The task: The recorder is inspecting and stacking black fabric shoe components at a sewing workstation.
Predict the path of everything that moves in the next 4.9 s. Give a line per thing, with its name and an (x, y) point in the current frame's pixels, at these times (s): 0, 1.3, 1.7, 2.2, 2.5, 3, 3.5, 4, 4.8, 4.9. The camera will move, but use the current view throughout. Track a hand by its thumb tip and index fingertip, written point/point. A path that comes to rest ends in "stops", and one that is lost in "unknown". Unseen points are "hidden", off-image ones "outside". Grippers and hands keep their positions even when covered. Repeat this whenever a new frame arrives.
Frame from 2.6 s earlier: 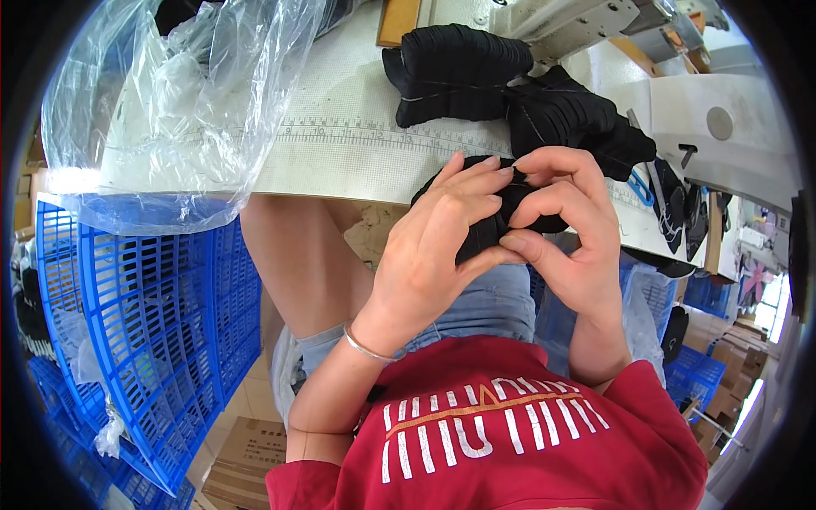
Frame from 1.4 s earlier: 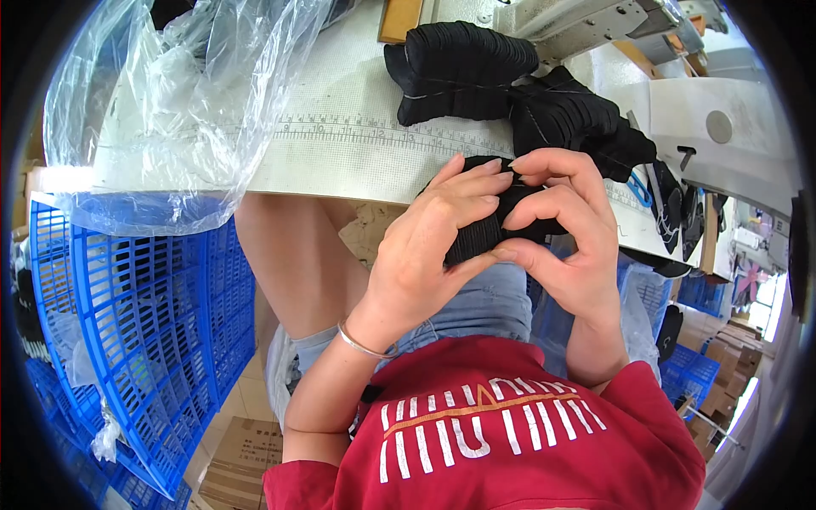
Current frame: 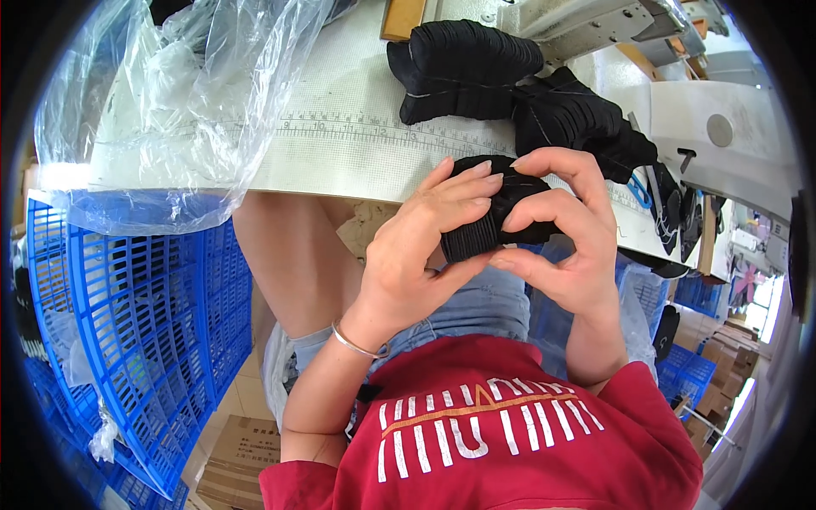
tied stack of black fabric pieces: (495, 208) (491, 207) (491, 207) (490, 207) (487, 208) (487, 208) (486, 208) (484, 209) (634, 212) (670, 158)
left hand: (496, 251)/(488, 204) (496, 252)/(493, 204) (501, 247)/(496, 200) (499, 255)/(495, 202) (496, 255)/(490, 200) (499, 258)/(491, 199) (498, 253)/(490, 199) (494, 252)/(491, 198) (577, 246)/(571, 114) (310, 31)/(287, 5)
right hand: (501, 250)/(517, 225) (499, 251)/(513, 230) (505, 247)/(518, 229) (497, 254)/(514, 236) (496, 253)/(506, 231) (493, 253)/(505, 233) (497, 254)/(505, 237) (495, 252)/(507, 236) (627, 231)/(674, 197) (669, 185)/(705, 162)

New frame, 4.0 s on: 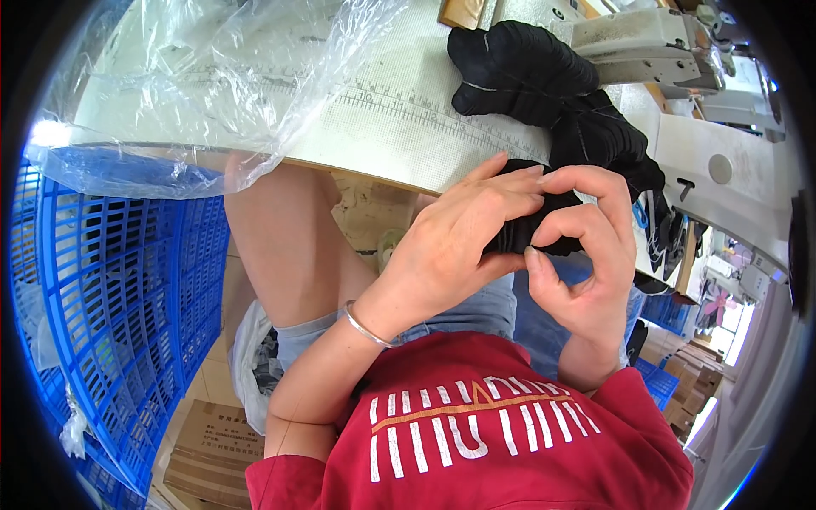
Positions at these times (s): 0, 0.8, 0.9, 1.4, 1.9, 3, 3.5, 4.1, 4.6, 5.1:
tied stack of black fabric pieces: (532, 212) (656, 234) (680, 189) (632, 142) (649, 145) stops
small stack of black fabric pieces: hidden hidden hidden hidden hidden hidden (547, 252) (512, 207) (212, 24) (213, 78)
clear plastic bag: (198, 84) (198, 84) (198, 84) outside outside outside outside outside outside outside
left hand: (519, 254)/(534, 202) (624, 258)/(660, 152) outside outside outside unknown
right hand: (526, 254)/(547, 240) (637, 247)/(681, 224) (671, 211)/(705, 196) (643, 136)/(666, 102) (645, 182)/(669, 154) (521, 33)/outside (539, 273)/(549, 179) (528, 217)/(538, 160) outside (323, 1)/outside

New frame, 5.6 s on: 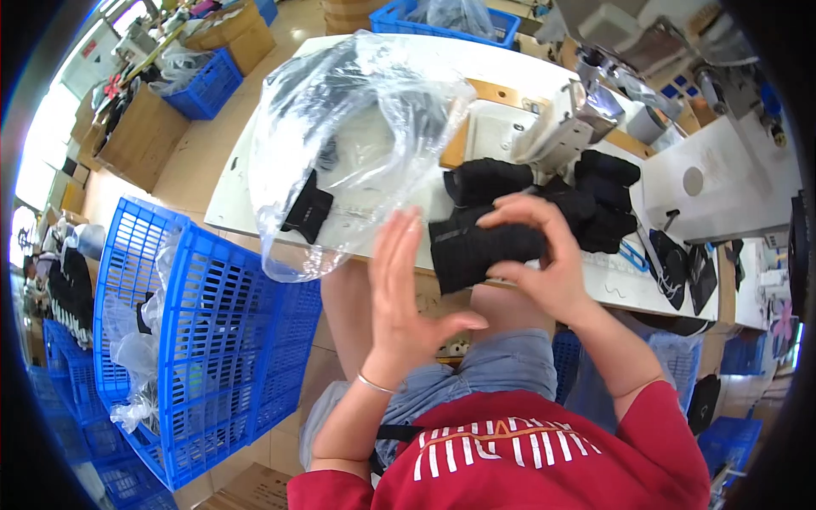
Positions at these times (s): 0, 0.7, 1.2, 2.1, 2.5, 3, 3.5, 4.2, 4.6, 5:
thick stack of black fabric pieces: (482, 247) (499, 271) stops
left hand: (476, 285)/(413, 220) (500, 293)/(507, 260) (502, 295)/(505, 263) (506, 299)/(508, 266) stops
right hand: (489, 273)/(500, 211) (521, 292)/(521, 259) (521, 295)/(527, 272) (523, 287)/(534, 274) (514, 297)/(526, 279) (515, 290)/(525, 279) (519, 288)/(522, 272) (515, 293)/(522, 277) stops

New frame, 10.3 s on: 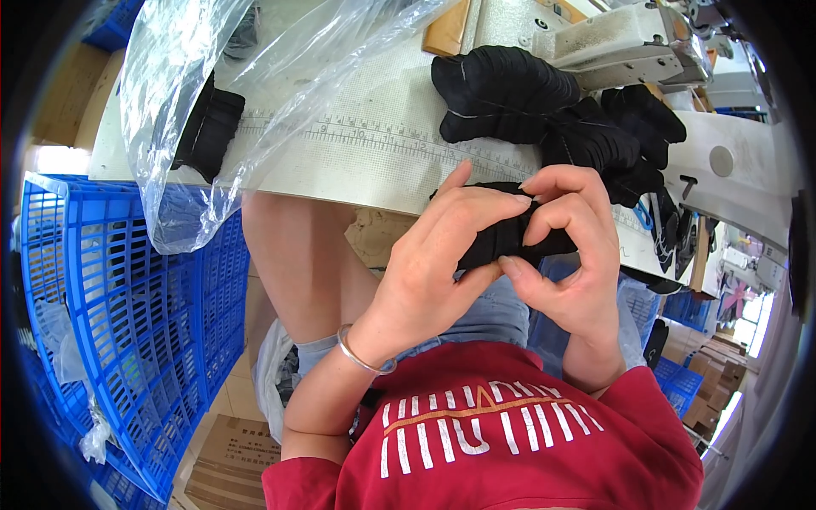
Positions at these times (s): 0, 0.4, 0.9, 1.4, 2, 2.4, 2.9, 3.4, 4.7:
thick stack of black fabric pieces: (507, 228) (505, 232) (499, 230) (497, 232) (495, 232) (494, 232) (494, 234) (492, 235) (504, 235)
left hand: (501, 256)/(520, 206) (496, 269)/(501, 199) (491, 266)/(492, 209) (493, 267)/(495, 213) (490, 260)/(493, 216) (486, 262)/(495, 214) (486, 260)/(493, 215) (487, 259)/(492, 215) (496, 262)/(474, 209)
right hand: (507, 258)/(537, 240) (510, 260)/(537, 239) (517, 255)/(507, 216) stops

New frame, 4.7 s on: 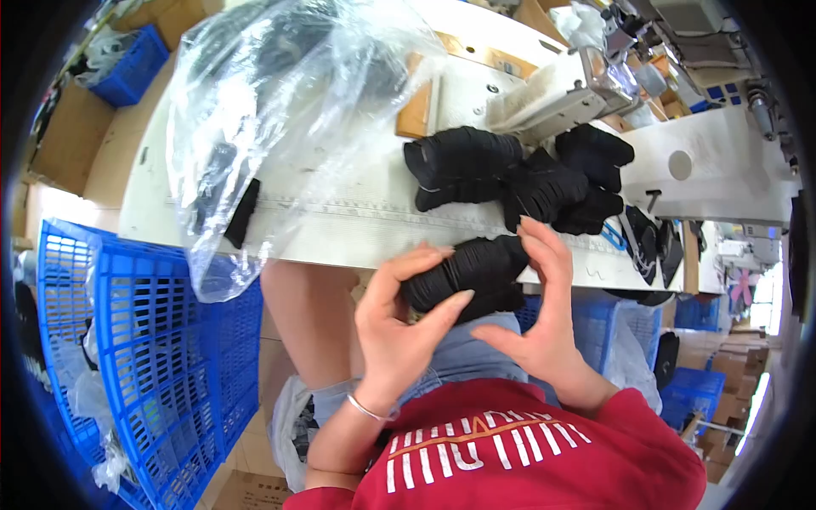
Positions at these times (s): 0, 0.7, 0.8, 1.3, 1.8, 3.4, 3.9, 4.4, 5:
thick stack of black fabric pieces: (467, 278) (598, 149) (599, 154) (607, 153) stops
wide stack of black fabric pieces: hidden hidden hidden (319, 69) (287, 31) (483, 261) (488, 261) stops
clear plastic bag: (287, 115) (286, 93) (293, 86) (305, 83) (305, 96) (325, 118) stops
left hand: (473, 302)/(447, 261) (323, 66)/(326, 53) (343, 59)/(339, 44) (367, 57)/(343, 48) (293, 61)/(266, 14) (491, 285)/(504, 243) (495, 284)/(508, 245) stops
right hand: (472, 328)/(519, 242) (607, 158)/(632, 134) (603, 166)/(631, 139) (561, 232)/(599, 202) (372, 186)/(356, 154) (516, 278)/(521, 241) (524, 273)/(530, 255) (520, 276)/(528, 255) (526, 270)/(533, 253)

